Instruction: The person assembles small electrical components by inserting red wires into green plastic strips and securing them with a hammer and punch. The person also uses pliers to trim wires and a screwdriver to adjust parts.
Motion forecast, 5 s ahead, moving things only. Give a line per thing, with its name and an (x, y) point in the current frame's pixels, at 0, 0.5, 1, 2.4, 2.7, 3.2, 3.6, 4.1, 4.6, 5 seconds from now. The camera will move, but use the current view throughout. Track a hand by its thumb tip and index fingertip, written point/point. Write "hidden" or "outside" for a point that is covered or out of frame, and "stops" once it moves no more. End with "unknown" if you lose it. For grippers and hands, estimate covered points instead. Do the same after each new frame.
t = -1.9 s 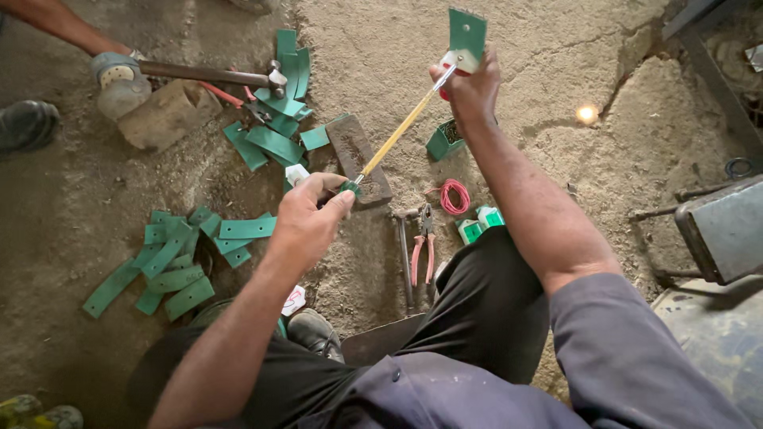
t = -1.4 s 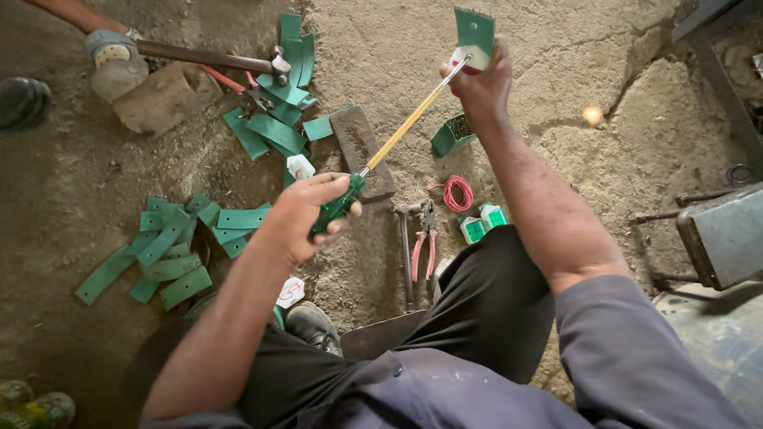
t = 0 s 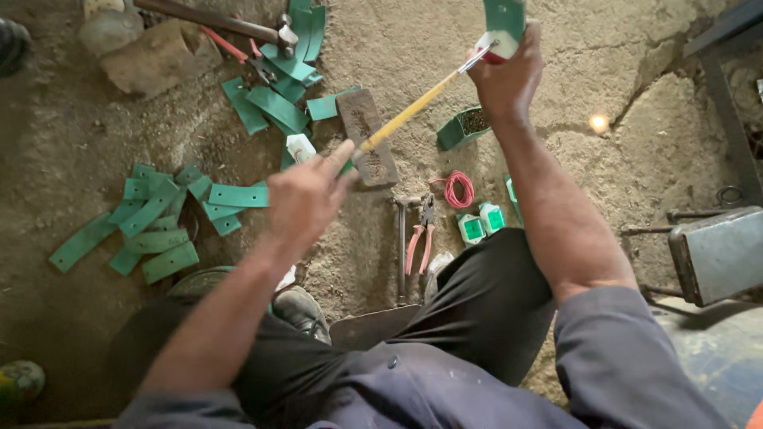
yellow-shaft screwdriver with green handle: (390, 127) (399, 144) (395, 112) (383, 120) (384, 125) (403, 147) (387, 129) (383, 143) (314, 175) hidden
green strip with red and white lamp: (502, 32) (500, 31) (511, 26) (490, 37) (487, 55) (483, 47) (487, 47) (473, 48) (433, 144) (407, 235)
left hand: (362, 187)/(353, 160) (354, 173)/(344, 152) (358, 179)/(360, 145) (348, 170)/(348, 149) (352, 171)/(350, 148) (365, 176)/(363, 171) (365, 165)/(351, 157) (353, 175)/(345, 153) (248, 153)/(248, 150) (393, 320)/(396, 311)
right hand: (469, 54)/(501, 40) (468, 50)/(504, 31) (473, 43)/(512, 26) (465, 65)/(497, 38) (462, 77)/(491, 53) (461, 71)/(492, 46) (465, 70)/(498, 44) (451, 77)/(485, 46) (420, 163)/(440, 145) (351, 303)/(352, 289)

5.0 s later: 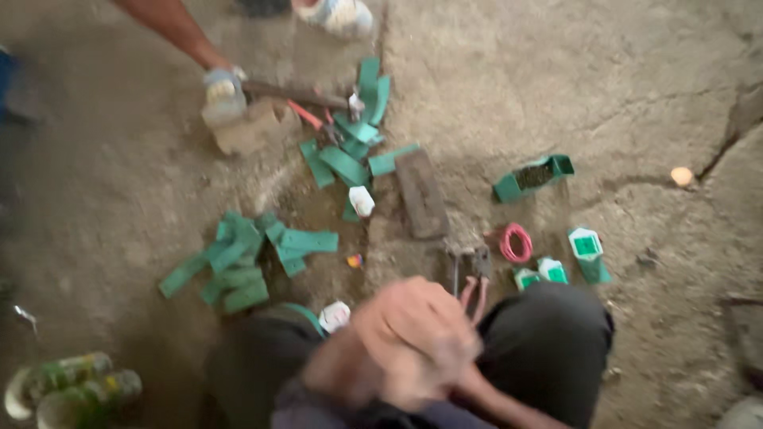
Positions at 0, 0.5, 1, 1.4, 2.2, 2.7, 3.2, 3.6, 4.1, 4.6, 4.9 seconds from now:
yellow-shaft screwdriver with green handle: hidden hidden hidden hidden hidden hidden (492, 250) (419, 308) (403, 334) (410, 327) (420, 341)
green strip with red and white lamp: (480, 293) (446, 388) (443, 386) (438, 370) (445, 360) (483, 298) (526, 227) (524, 240) (500, 278) (506, 278) (505, 267)
left hand: (447, 369)/(451, 362) (466, 310)/(468, 326) (475, 328)/(484, 331) (454, 298)/(458, 306) (454, 275)/(457, 288) (459, 341)/(461, 345) (461, 277)/(463, 281) (357, 335)/(372, 321) (350, 373)/(356, 350) (361, 370)/(365, 348) (373, 386)/(378, 373)
right hand: (420, 351)/(422, 338) (430, 353)/(432, 341) (427, 354)/(428, 346) (427, 362)/(430, 348) (432, 353)/(431, 346) (439, 343)/(437, 325) (505, 243)/(523, 225) (501, 259)/(531, 244) (483, 296)/(510, 276) (486, 293)/(515, 275) (484, 284)/(516, 265)

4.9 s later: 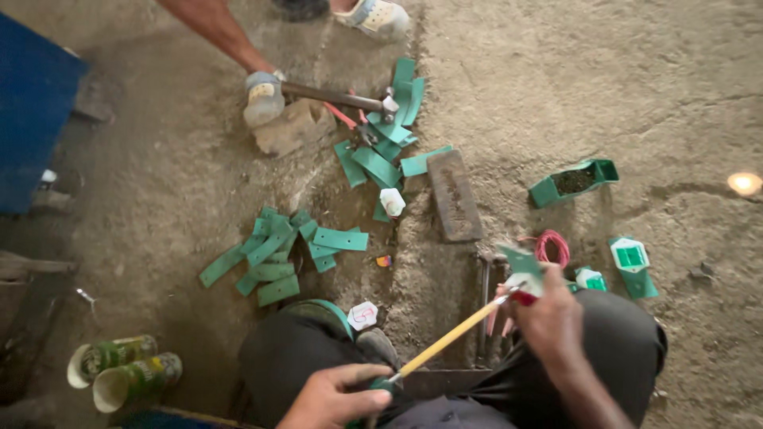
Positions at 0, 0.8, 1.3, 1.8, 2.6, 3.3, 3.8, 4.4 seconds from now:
yellow-shaft screwdriver with green handle: (432, 352) (446, 323) (452, 321) (456, 329) (470, 318) (466, 301) (475, 152) (402, 163)
green strip with red and white lamp: (523, 275) (559, 252) (578, 254) (569, 255) (581, 246) (580, 225) (498, 243) (456, 213)
left hand: (383, 399)/(389, 383) (402, 376)/(404, 351) (408, 370)/(404, 348) (420, 374)/(418, 346) (412, 344)/(413, 331) (420, 348)/(426, 319) (473, 219)/(477, 197) (417, 192)/(422, 194)
right hand: (500, 293)/(535, 273) (535, 272)/(580, 249) (547, 271)/(590, 251) (546, 270)/(589, 253) (544, 265)/(588, 248) (553, 243)/(587, 220) (486, 264)/(494, 201) (491, 189)/(469, 212)

